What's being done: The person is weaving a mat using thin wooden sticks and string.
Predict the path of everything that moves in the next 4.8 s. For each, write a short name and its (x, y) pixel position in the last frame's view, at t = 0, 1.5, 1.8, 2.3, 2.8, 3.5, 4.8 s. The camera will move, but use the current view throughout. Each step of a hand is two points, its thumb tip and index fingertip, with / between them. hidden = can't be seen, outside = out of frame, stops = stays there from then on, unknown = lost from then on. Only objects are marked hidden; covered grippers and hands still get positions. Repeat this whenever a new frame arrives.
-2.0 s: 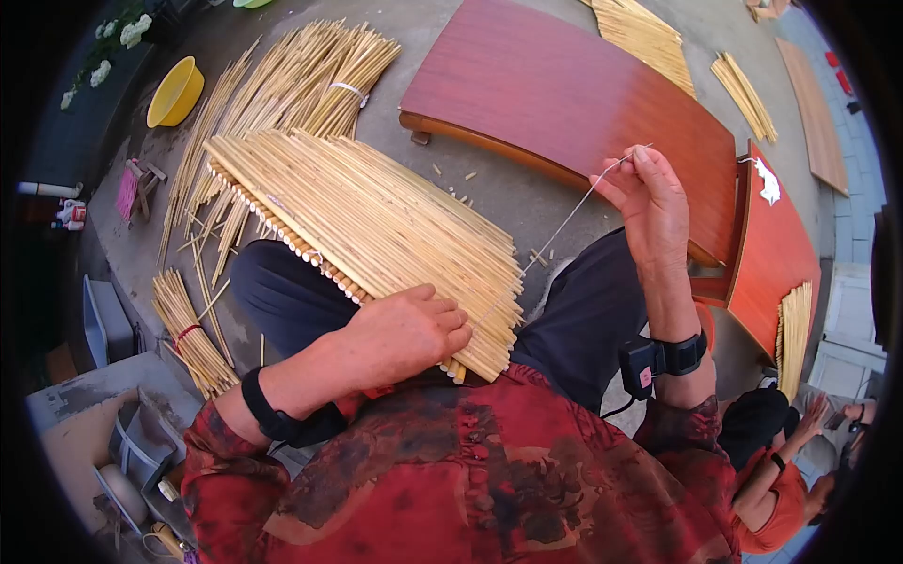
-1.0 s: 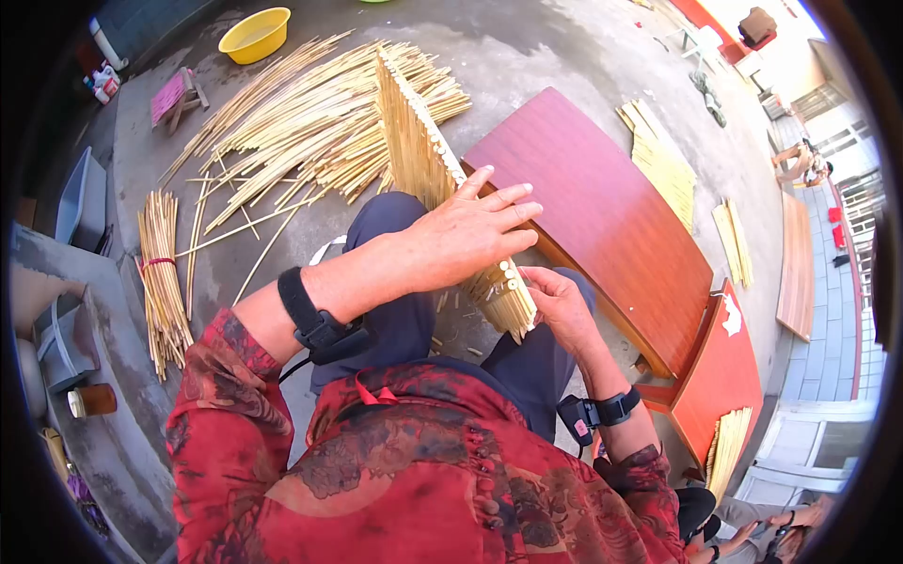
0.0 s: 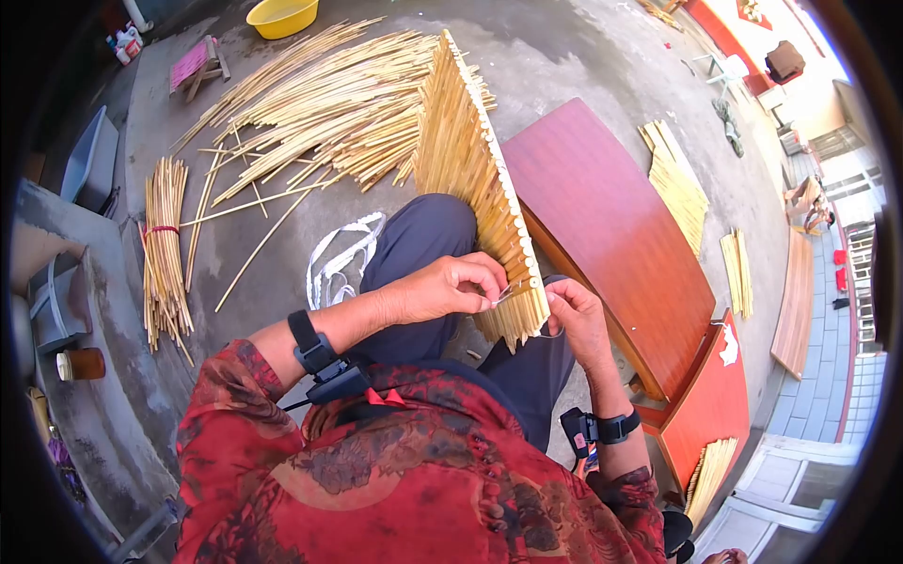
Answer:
woven stick mat: (473, 183) (489, 168) (464, 170) (461, 182) (468, 219) (428, 201) (430, 223)
needle with white string: (508, 292) (576, 269) (557, 296) (555, 293) (571, 303) (442, 307) (432, 324)
left hand: (488, 312)/(489, 306) (498, 294)/(545, 273) (498, 309)/(501, 298) (487, 315)/(492, 303) (442, 304)/(454, 298) (388, 286)/(410, 277) (390, 310)/(419, 312)
right hand: (545, 293)/(541, 298) (627, 257)/(620, 242) (615, 269)/(608, 258) (608, 267)/(594, 254) (655, 287)/(646, 273) (460, 318)/(443, 311) (450, 335)/(447, 328)

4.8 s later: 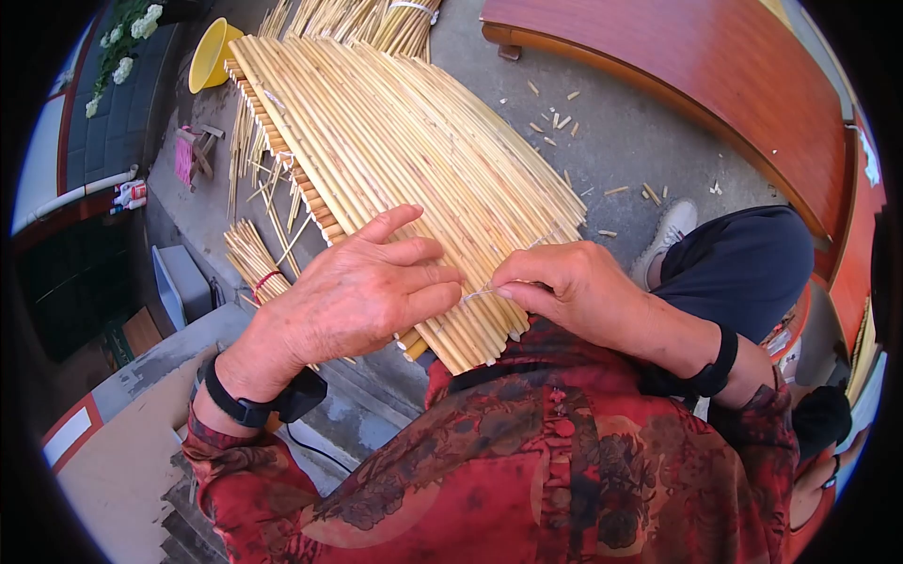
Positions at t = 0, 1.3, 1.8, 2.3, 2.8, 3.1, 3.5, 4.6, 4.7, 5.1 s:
woven stick mat: (409, 176) (413, 171) (415, 173) (414, 171) (393, 166) (371, 166) (351, 145) (363, 149) stops
left hand: (417, 309)/(451, 295) (426, 302)/(443, 292) (429, 301)/(443, 292) (429, 301)/(445, 293) (422, 298)/(444, 285) (427, 298)/(431, 290) (471, 248)/(468, 252) (502, 317)/(518, 267) (502, 320)/(513, 271) (496, 321)/(499, 273)
right hand: (512, 295)/(505, 286) (520, 300)/(507, 292) (531, 301)/(512, 294) (536, 302)/(521, 296) (541, 289)/(533, 280) (545, 274)/(526, 272) (592, 226)/(559, 229) (594, 238)/(574, 243) stops

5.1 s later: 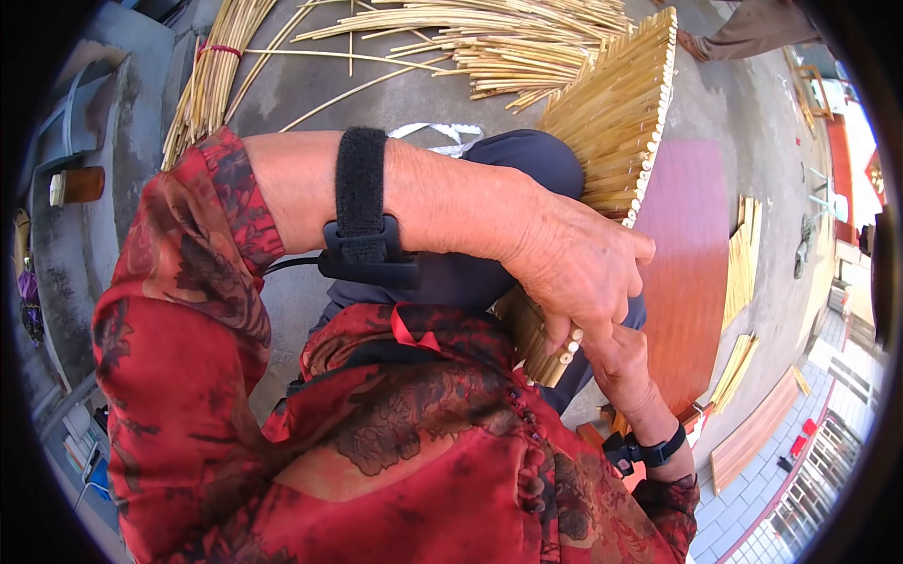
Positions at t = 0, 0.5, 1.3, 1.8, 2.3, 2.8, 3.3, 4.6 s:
woven stick mat: (604, 169) (605, 171) (624, 176) (618, 179) (618, 204) (619, 230) (600, 216) (590, 209)
needle with white string: hidden hidden hidden hidden (597, 320) (588, 329) (564, 310) (530, 339)
left hand: (546, 350)/(578, 325) (553, 345)/(615, 346) (540, 346)/(572, 326) (538, 342)/(563, 336) (530, 339)/(570, 332) (546, 318)/(562, 318) (540, 301)/(559, 299) (537, 294)/(549, 295)
right hand: (586, 339)/(582, 333) (583, 337)/(576, 324) (610, 324)/(608, 312) (573, 339)/(573, 333) (626, 352)/(631, 349) (596, 348)/(595, 343) (570, 340)/(562, 322) (548, 369)/(552, 363)

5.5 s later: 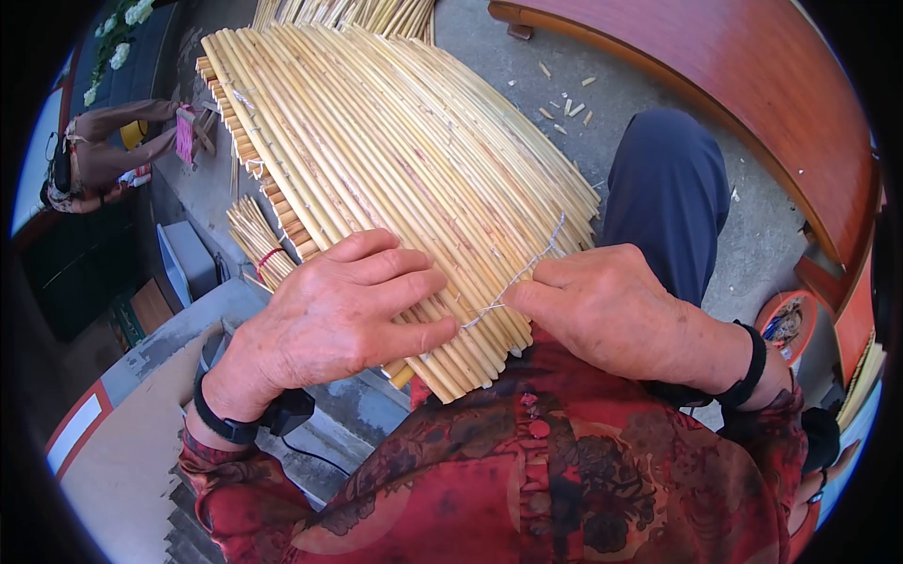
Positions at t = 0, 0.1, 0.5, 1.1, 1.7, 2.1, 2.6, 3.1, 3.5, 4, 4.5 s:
woven stick mat: (402, 176) (402, 176) (402, 176) (397, 177) (384, 177) (371, 181) (367, 176) stops
needle with white string: (491, 306) (490, 305) (485, 301) (483, 303) (483, 304) (490, 297) (484, 294) (489, 290) (496, 296) (514, 287) (512, 282)
left hand: (407, 331)/(451, 328) (408, 330)/(450, 329) (412, 325)/(437, 319) (411, 327)/(437, 320) (414, 325)/(440, 316) (412, 319)/(432, 307) (409, 325)/(426, 312) (410, 330)/(420, 316) (420, 320)/(428, 310) (438, 329)/(434, 319) (432, 334)/(429, 320)
right hand: (548, 318)/(549, 309) (543, 320)/(544, 312) (538, 325)/(542, 316) (536, 330)/(541, 319) (540, 321)/(542, 309) (555, 319)/(554, 308) (546, 316)/(543, 305) (542, 326)/(538, 316) (547, 308)/(537, 302) (568, 301)/(553, 295) (565, 304)/(548, 298)

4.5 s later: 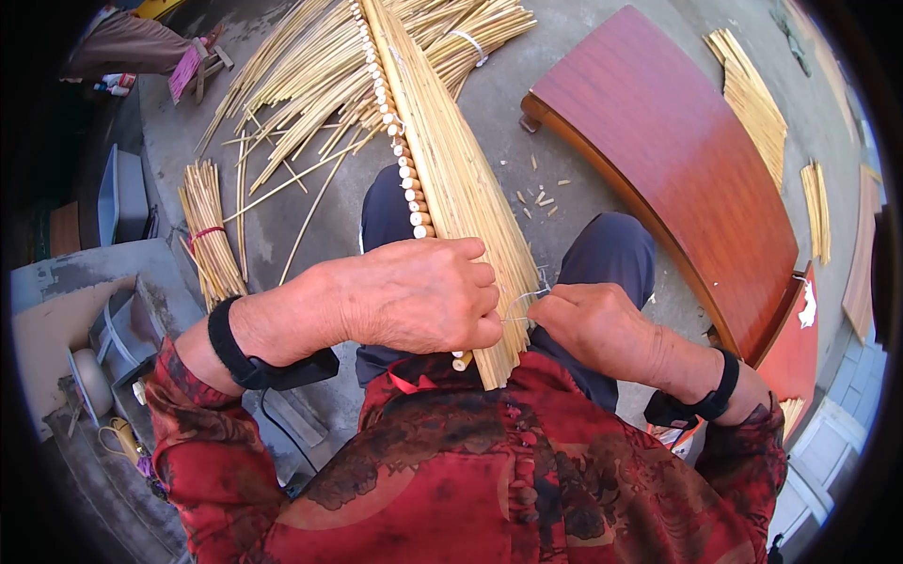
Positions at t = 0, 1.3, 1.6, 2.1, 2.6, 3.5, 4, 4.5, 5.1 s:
woven stick mat: (451, 183) (456, 185) (457, 185) hidden hidden (466, 149) (463, 152) (477, 150) (501, 137)
right hand: (558, 330)/(551, 321) (549, 334)/(546, 320) (548, 333)/(543, 318) (548, 334)/(545, 317) (548, 335)/(543, 316) (543, 300)/(549, 287) (537, 303)/(544, 283) (546, 269)/(557, 247) (674, 247)/(661, 221)

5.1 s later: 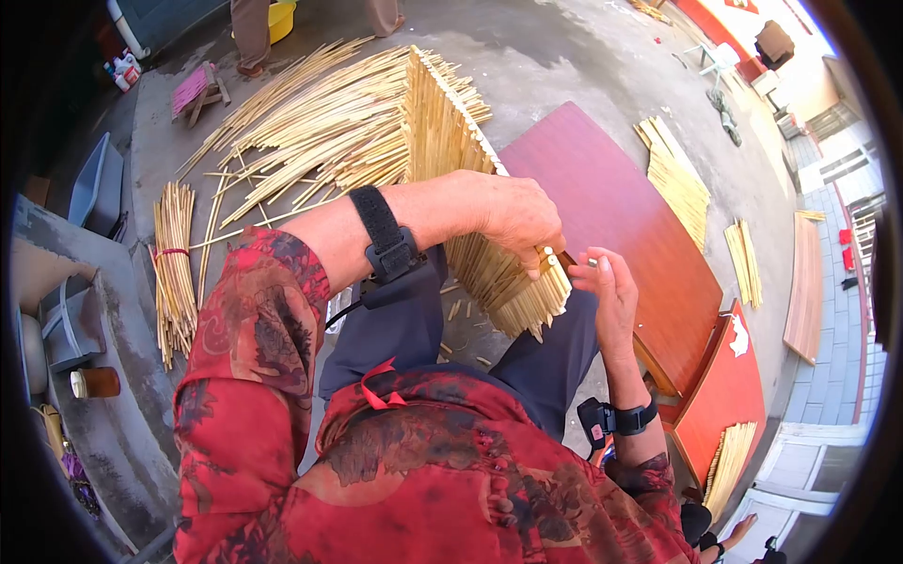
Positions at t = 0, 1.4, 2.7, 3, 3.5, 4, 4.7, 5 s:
woven stick mat: (468, 183) (603, 219) (498, 193) (522, 197) (516, 202) (546, 208) (601, 247) (615, 275)
red-handled scissors: hidden hidden hidden hidden hidden (657, 496) (637, 328) (721, 316)
small clear plastic box with green label: hidden (611, 484) (611, 484) (605, 479) (624, 477) (663, 478) hidden hidden
left hand: (528, 280)/(535, 252) (524, 47)/(518, 47) (431, 24)/(418, 42) (457, 34)/(439, 51) (455, 32)/(436, 46) (438, 74)/(428, 85) (520, 235)/(511, 211) (522, 216)/(521, 216)
right hand: (593, 264)/(582, 250) (673, 408)/(677, 404) (607, 463)/(603, 468) (604, 464)/(591, 468) (622, 470)/(613, 470) (648, 502)/(640, 500) (640, 377)/(636, 367) (742, 334)/(716, 318)

